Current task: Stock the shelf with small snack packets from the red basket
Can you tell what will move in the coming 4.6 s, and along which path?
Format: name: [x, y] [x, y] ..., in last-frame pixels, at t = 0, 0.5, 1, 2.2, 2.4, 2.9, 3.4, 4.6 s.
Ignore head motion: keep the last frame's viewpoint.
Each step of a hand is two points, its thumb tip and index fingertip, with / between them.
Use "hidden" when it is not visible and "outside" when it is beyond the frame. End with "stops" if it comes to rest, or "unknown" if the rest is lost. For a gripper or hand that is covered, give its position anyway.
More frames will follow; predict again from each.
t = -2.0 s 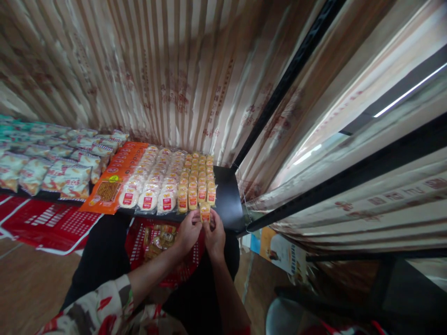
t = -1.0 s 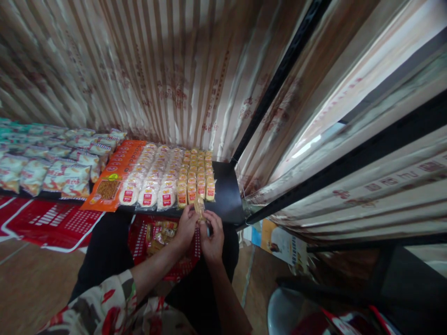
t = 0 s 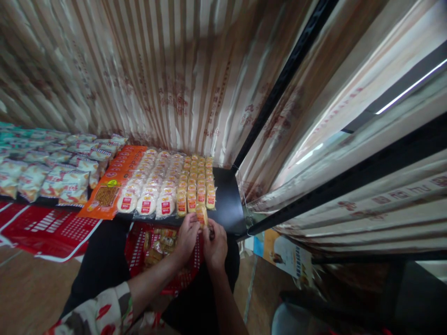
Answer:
small yellow snack packet with red label: [202, 217] [205, 211] [204, 207] [203, 204] [203, 205] [203, 203] [203, 204] [202, 200]
left hand: [199, 222]/[198, 214] [203, 218]/[202, 212] [203, 216]/[203, 208] [200, 217]/[203, 209] [198, 220]/[201, 211] [197, 219]/[203, 211] [201, 220]/[203, 210] [201, 216]/[205, 206]
right hand: [207, 227]/[207, 221] [207, 220]/[208, 214] [204, 215]/[207, 208] [203, 212]/[207, 207] [204, 212]/[206, 208] [204, 212]/[206, 207] [205, 213]/[205, 210] [210, 204]/[214, 197]

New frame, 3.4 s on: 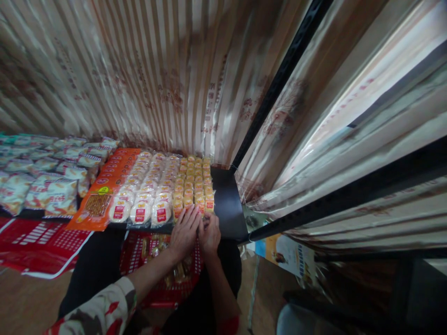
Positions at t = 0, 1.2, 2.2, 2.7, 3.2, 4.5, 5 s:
left hand: [199, 226]/[201, 215] [199, 221]/[203, 211] [201, 220]/[202, 206] [195, 221]/[195, 206] [190, 220]/[191, 206] [187, 217]/[184, 201] [189, 210]/[182, 193]
right hand: [203, 218]/[204, 215] [209, 208]/[212, 200] [209, 199]/[214, 192] [206, 201]/[218, 193] [199, 202]/[213, 193] [200, 201]/[211, 192] [204, 200]/[217, 190]

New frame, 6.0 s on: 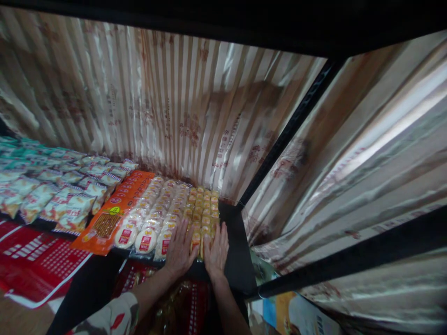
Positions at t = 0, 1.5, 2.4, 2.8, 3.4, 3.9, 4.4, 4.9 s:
left hand: [196, 245]/[194, 227] [191, 260]/[195, 243] [171, 270]/[177, 250] [153, 254]/[155, 237] [145, 245]/[148, 229] [138, 228]/[139, 211] [140, 228]/[141, 211] [168, 244]/[170, 227]
right hand: [207, 236]/[217, 224] [205, 242]/[215, 231] [181, 260]/[189, 241] [161, 255]/[169, 236] [154, 248]/[162, 232] [154, 230]/[161, 217] [154, 229]/[160, 217] [189, 232]/[196, 218]

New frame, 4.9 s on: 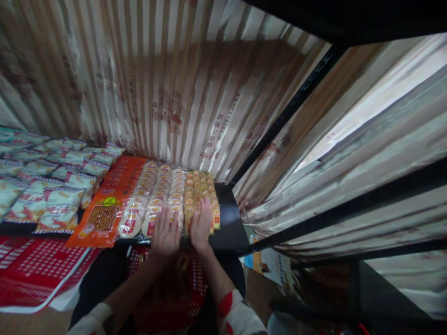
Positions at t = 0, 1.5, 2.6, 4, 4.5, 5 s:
left hand: [178, 226]/[177, 211] [204, 228]/[206, 214] [206, 201]/[203, 193] [207, 192]/[205, 184] stops
right hand: [198, 213]/[202, 200] [216, 207]/[217, 202] [218, 191]/[215, 186] unknown

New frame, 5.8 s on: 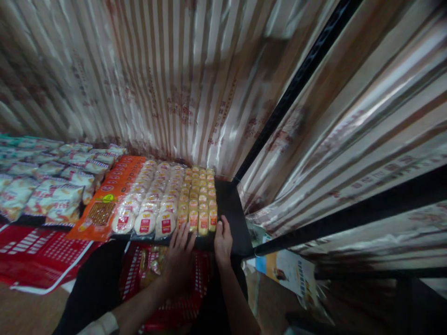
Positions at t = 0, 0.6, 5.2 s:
left hand: [193, 249]/[196, 232] [190, 247]/[193, 228] [169, 265]/[171, 254]
right hand: [221, 221]/[222, 215] [203, 221]/[213, 212] [178, 269]/[178, 262]

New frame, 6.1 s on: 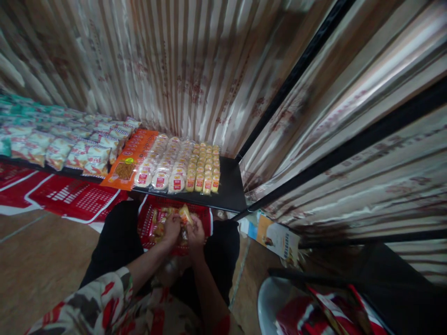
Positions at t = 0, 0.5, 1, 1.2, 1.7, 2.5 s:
small yellow snack packet with red label: [186, 216] [190, 206] [192, 197] [194, 196] [205, 189] [227, 192]
left hand: [180, 217]/[181, 219] [190, 205]/[189, 206] unknown
right hand: [188, 222]/[190, 217] [196, 212]/[194, 207] [196, 202]/[198, 197] [197, 202]/[198, 197] [209, 198]/[208, 193] [228, 200]/[230, 196]

